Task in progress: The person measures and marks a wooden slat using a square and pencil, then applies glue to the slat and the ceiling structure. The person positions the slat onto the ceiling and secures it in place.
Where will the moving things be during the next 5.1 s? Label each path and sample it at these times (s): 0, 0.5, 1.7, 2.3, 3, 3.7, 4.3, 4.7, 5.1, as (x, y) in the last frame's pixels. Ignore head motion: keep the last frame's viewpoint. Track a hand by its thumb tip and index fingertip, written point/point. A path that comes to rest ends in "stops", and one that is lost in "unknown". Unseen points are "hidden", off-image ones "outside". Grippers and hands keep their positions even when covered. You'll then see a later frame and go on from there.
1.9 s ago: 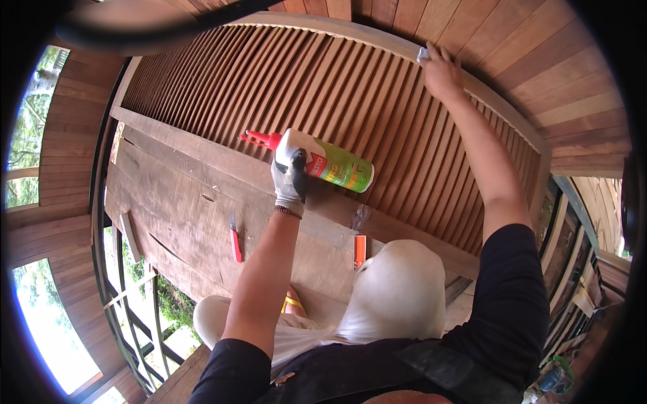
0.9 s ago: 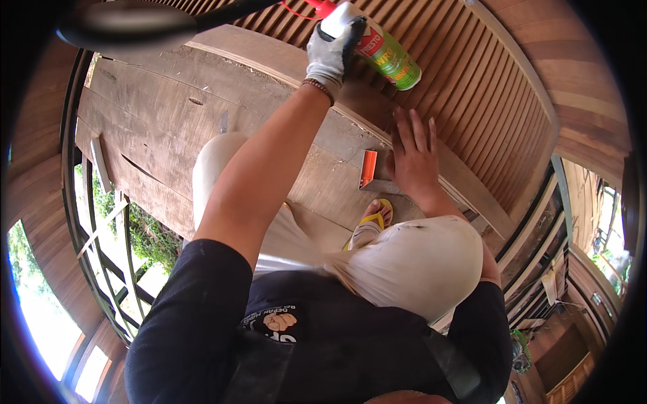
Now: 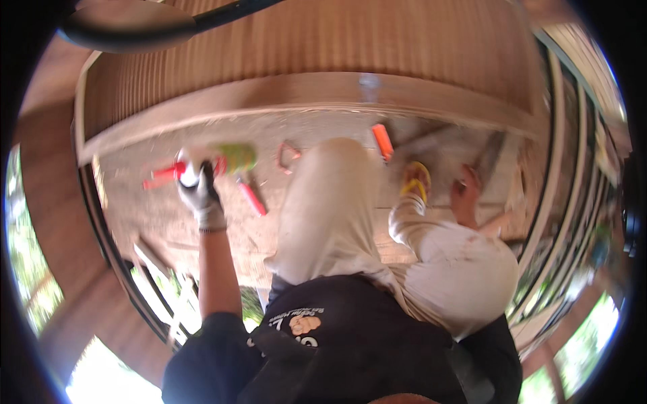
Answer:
glue bottle with green label and red nozzle: (214, 163) (240, 135) hidden hidden hidden hidden hidden hidden hidden
left hand: (206, 161)/(185, 152) (242, 132)/(228, 125) (469, 127)/(454, 121) unknown
right hand: (457, 184)/(462, 169) (440, 203)/(448, 191) (423, 350)/(423, 344) (554, 279)/(548, 276) unknown

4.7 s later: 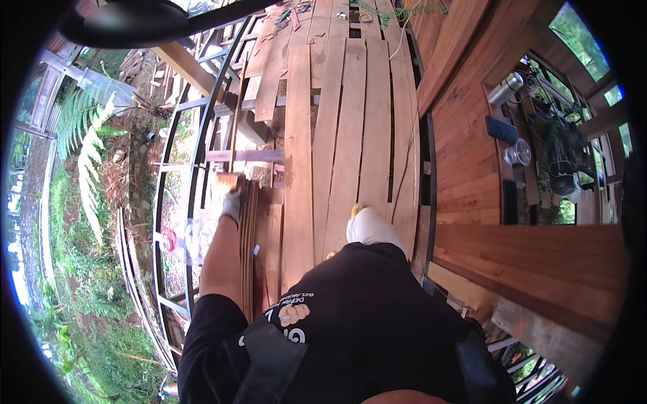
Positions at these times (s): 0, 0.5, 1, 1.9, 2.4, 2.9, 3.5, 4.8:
open blue tin can: hidden (302, 4) (302, 4) (302, 4) (302, 4) (302, 4) (302, 4) (332, 3)
left hand: (253, 184)/(254, 188) (308, 175)/(308, 171) (306, 70)/(303, 72) (309, 27)/(310, 31) outside (290, 4)/(284, 6) (290, 5)/(285, 6) outside
right hand: (490, 306)/(486, 307) (452, 174)/(450, 177) (418, 85)/(417, 87) outside outside (327, 8)/(328, 9) (312, 14)/(316, 16) (325, 12)/(325, 16)

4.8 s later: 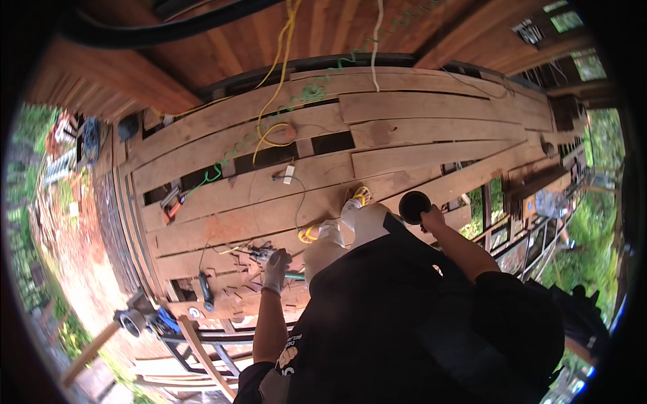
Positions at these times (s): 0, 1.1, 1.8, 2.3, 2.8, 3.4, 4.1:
open blue tin can: (414, 207) (483, 196) (530, 163) (548, 153) (558, 138) (567, 104) (562, 94)
left hand: (283, 252)/(285, 251) (397, 74)/(396, 79) (479, 82)/(475, 82) (531, 85)/(529, 87) (541, 92)/(538, 92) (536, 73)/(535, 75) (545, 57)/(544, 59)
right hand: (424, 215)/(428, 212) (482, 205)/(478, 206) (527, 168)/(524, 170) (547, 155)/(545, 156) (557, 141)/(555, 143) (567, 109)/(566, 110) (562, 97)/(561, 100)

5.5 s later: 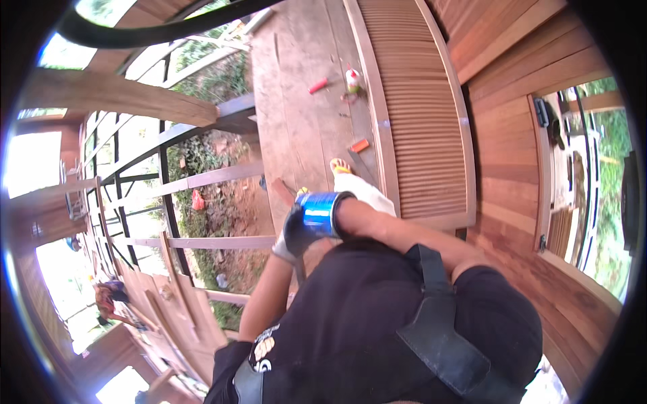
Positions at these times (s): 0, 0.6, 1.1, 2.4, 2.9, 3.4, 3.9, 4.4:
open blue tin can: (322, 214) (355, 124) (385, 104) (424, 101) (423, 103) stops
left hand: (301, 220)/(319, 206) (356, 97)/(362, 115) (384, 84)/(390, 97) (417, 80)/(429, 94) (418, 81)/(430, 97) stops
right hand: (310, 222)/(304, 208) (350, 117)/(352, 115) (387, 125)/(392, 122) (378, 125)/(392, 128) (378, 134)/(390, 137) (374, 126)/(388, 128) (369, 128)/(384, 127) (377, 116)/(384, 128)

